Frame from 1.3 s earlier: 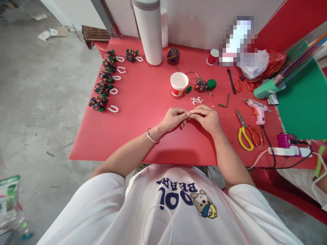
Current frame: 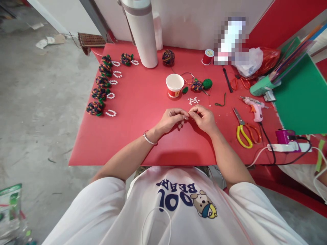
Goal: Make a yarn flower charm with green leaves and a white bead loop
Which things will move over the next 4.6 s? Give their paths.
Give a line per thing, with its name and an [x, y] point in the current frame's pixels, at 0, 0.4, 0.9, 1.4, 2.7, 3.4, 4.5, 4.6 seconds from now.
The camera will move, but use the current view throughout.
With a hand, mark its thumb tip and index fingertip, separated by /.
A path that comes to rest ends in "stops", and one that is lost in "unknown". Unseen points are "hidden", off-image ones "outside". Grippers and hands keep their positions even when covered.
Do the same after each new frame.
white bead strand on red thread: [187, 118] [194, 116] [196, 116] [195, 116] [208, 117] [210, 116] [203, 115] [203, 116]
left hand: [190, 116]/[187, 117] [190, 112]/[186, 117] [192, 115]/[187, 117] [191, 113]/[186, 116] [202, 107]/[197, 110] [214, 117]/[209, 119] [210, 107]/[203, 110] [209, 106]/[202, 108]
right hand: [188, 111]/[189, 116] [202, 102]/[199, 104] [216, 100]/[215, 101] [205, 108]/[208, 112] [227, 91]/[228, 96] [217, 94]/[215, 98] [205, 103]/[204, 106] [205, 102]/[204, 106]

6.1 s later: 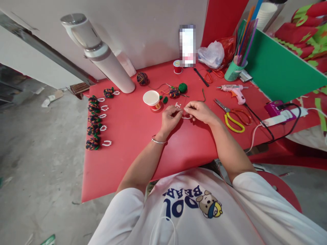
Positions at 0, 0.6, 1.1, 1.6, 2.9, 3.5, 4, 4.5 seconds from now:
white bead strand on red thread: [187, 118] [186, 118] [188, 117] [184, 113] [186, 114] [187, 115] [184, 113] [181, 112]
left hand: [182, 111]/[183, 114] [183, 110]/[176, 113] [191, 115]/[188, 116] [185, 109]/[183, 111] [183, 110]/[184, 111] [186, 111]/[186, 111] [186, 111]/[185, 115] [184, 110]/[182, 113]

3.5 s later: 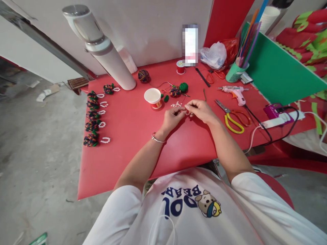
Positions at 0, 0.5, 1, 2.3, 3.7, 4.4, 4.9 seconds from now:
white bead strand on red thread: [188, 114] [185, 113] [182, 111] [185, 111] [185, 120] [186, 116] [183, 113]

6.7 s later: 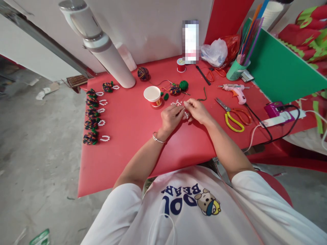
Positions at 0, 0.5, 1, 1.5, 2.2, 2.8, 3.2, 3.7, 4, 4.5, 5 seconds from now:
white bead strand on red thread: [186, 116] [187, 116] [180, 107] [179, 108] [181, 109] [182, 109] [183, 109] [184, 111] [185, 112] stops
left hand: [185, 109]/[185, 110] [185, 110]/[185, 110] [181, 104]/[177, 108] [180, 103]/[176, 108] [181, 104]/[179, 108] [182, 105]/[179, 108] [183, 106]/[181, 109] [187, 110]/[185, 111] stops
right hand: [180, 100]/[185, 107] [178, 101]/[183, 109] [180, 107]/[180, 107] [179, 108]/[179, 107] [181, 104]/[182, 107] [186, 100]/[185, 102] [185, 98]/[185, 102] [180, 103]/[183, 106] stops

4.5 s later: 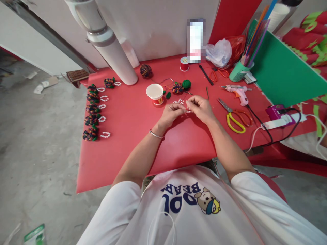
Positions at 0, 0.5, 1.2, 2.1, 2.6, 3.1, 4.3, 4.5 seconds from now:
white bead strand on red thread: [188, 112] [188, 113] [188, 113] [189, 113] [189, 110] [186, 114] [168, 122] hidden
left hand: [190, 109]/[186, 111] [188, 109]/[185, 111] [187, 107]/[184, 112] [185, 108]/[181, 112] [178, 101]/[176, 100] [187, 110]/[184, 109] [169, 118]/[167, 119] [173, 122]/[173, 123]
right hand: [184, 101]/[188, 104] [184, 102]/[188, 106] [185, 102]/[188, 107] [185, 103]/[188, 107] [186, 99]/[190, 103] [178, 105]/[183, 109] [224, 113]/[222, 108] [224, 109]/[222, 108]

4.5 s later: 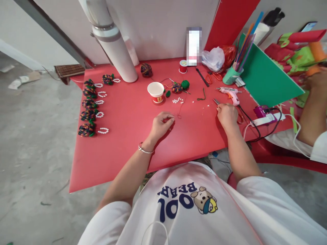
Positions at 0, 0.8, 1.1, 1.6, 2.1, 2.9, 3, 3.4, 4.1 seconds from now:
left hand: [174, 118]/[173, 119] [181, 114]/[182, 116] [192, 108]/[192, 111] [208, 105]/[207, 109] [180, 93]/[183, 94] [165, 99]/[164, 96] [174, 106]/[175, 106] [211, 109]/[211, 112] [213, 107]/[213, 109]
right hand: [218, 108]/[217, 107] [219, 111]/[216, 108] [220, 109]/[217, 107] [220, 108]/[217, 105] [220, 107]/[218, 109] [223, 105]/[220, 105] [225, 105]/[221, 105] [223, 109]/[222, 106] [219, 109]/[216, 107]

